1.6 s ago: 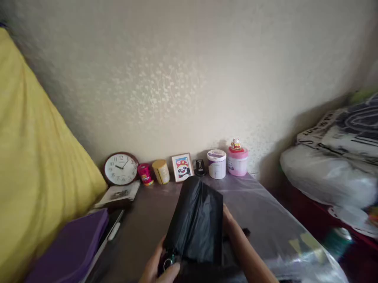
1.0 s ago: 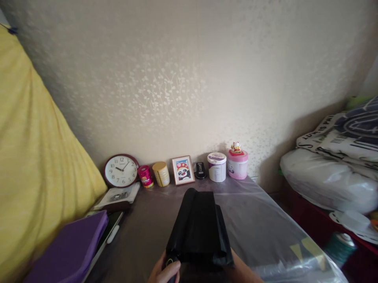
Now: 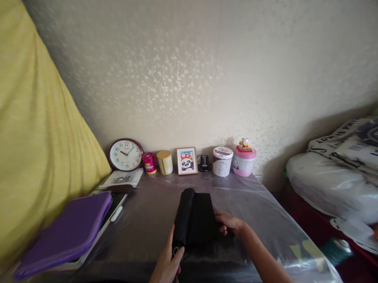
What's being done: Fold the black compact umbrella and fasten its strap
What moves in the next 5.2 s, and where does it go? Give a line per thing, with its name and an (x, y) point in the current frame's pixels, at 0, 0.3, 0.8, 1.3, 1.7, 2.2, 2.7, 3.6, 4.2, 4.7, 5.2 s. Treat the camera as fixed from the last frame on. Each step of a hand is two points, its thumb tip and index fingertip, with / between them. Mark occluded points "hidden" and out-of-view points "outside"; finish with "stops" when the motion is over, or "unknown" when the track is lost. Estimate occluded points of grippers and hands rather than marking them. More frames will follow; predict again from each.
left hand: (182, 244)/(171, 228) (184, 244)/(174, 226) (184, 244)/(175, 226) (184, 244)/(175, 226) (185, 246)/(177, 229) (184, 254)/(175, 227) (183, 251)/(183, 230) (184, 247)/(176, 226) (185, 247)/(175, 228) stops
right hand: (213, 219)/(211, 219) (225, 208)/(223, 213) (213, 215)/(212, 216) (204, 208)/(204, 203) (180, 207)/(183, 196) (180, 210)/(181, 201) (177, 217)/(172, 217) (201, 191)/(200, 188) (211, 202)/(209, 200) unknown

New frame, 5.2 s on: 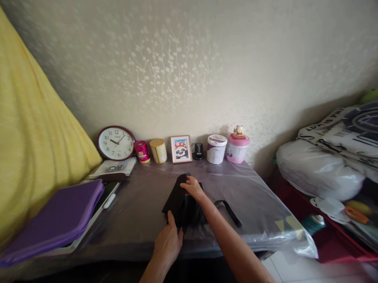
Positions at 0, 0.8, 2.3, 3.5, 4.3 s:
right hand: (181, 185)/(183, 177) (172, 189)/(174, 187) (204, 186)/(204, 183) (180, 187)/(179, 184) (181, 189)/(189, 183)

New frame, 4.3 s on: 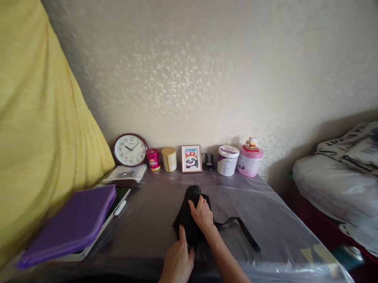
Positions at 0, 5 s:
black compact umbrella: (191, 215) (200, 225)
left hand: (189, 246)/(181, 226) (202, 273)/(186, 242)
right hand: (192, 201)/(199, 195) (199, 210)/(203, 205)

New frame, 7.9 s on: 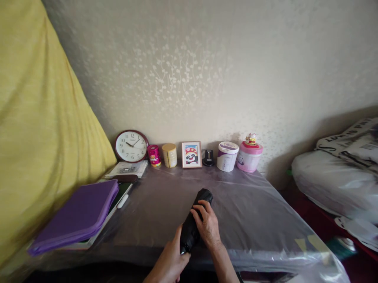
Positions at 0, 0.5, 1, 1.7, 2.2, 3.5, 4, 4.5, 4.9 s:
black compact umbrella: (194, 221) (194, 216) (194, 216) (192, 213) (190, 213) (192, 211) (192, 211) (188, 210) (188, 209)
left hand: (188, 250)/(183, 222) (186, 246)/(180, 220) (180, 247)/(179, 219) (177, 240)/(177, 214) (171, 242)/(171, 217) (176, 237)/(181, 212) (173, 237)/(181, 214) (165, 223)/(163, 205) (164, 232)/(170, 206)
right hand: (195, 210)/(193, 206) (203, 214)/(199, 213) (201, 218)/(195, 217) (193, 206)/(190, 207) (214, 205)/(211, 206) (220, 211)/(218, 212) (220, 214)/(217, 215) stops

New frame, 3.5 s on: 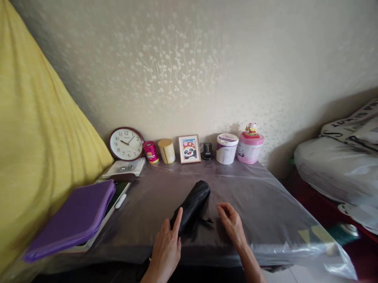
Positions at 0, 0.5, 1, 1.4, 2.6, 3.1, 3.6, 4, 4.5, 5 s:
black compact umbrella: (190, 208) (191, 207) (186, 207) (187, 206) (201, 201) (201, 206) (191, 199) (193, 204) (196, 204) (205, 206)
left hand: (175, 235)/(179, 210) (172, 235)/(180, 212) (162, 222)/(160, 204) (163, 231)/(168, 204) (179, 241)/(171, 251) (186, 232)/(183, 245) (188, 224)/(184, 226) (187, 230)/(179, 219) (190, 229)/(178, 213) (193, 236)/(186, 218)

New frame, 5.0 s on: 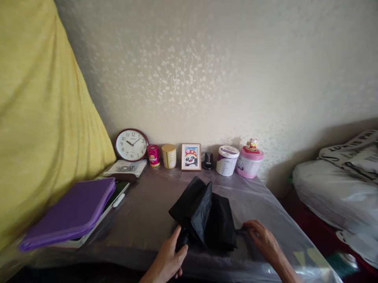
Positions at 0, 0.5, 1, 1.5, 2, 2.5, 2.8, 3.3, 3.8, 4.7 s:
black compact umbrella: (201, 215) (204, 218) (202, 221) stops
left hand: (188, 244)/(181, 226) (183, 247)/(182, 226) (177, 253)/(181, 224) (176, 254)/(182, 226) (181, 256)/(183, 229) (177, 260)/(191, 226) (179, 261)/(193, 226) (180, 259)/(189, 225) (182, 260)/(187, 224) (189, 256)/(185, 225)
right hand: (249, 230)/(243, 227) (231, 208)/(226, 204) (205, 200)/(196, 192) (203, 199)/(194, 195) (199, 192)/(196, 194) (193, 197)/(191, 199) (193, 198)/(190, 197) (195, 212)/(191, 205) (203, 188)/(201, 187) (232, 211)/(234, 208)

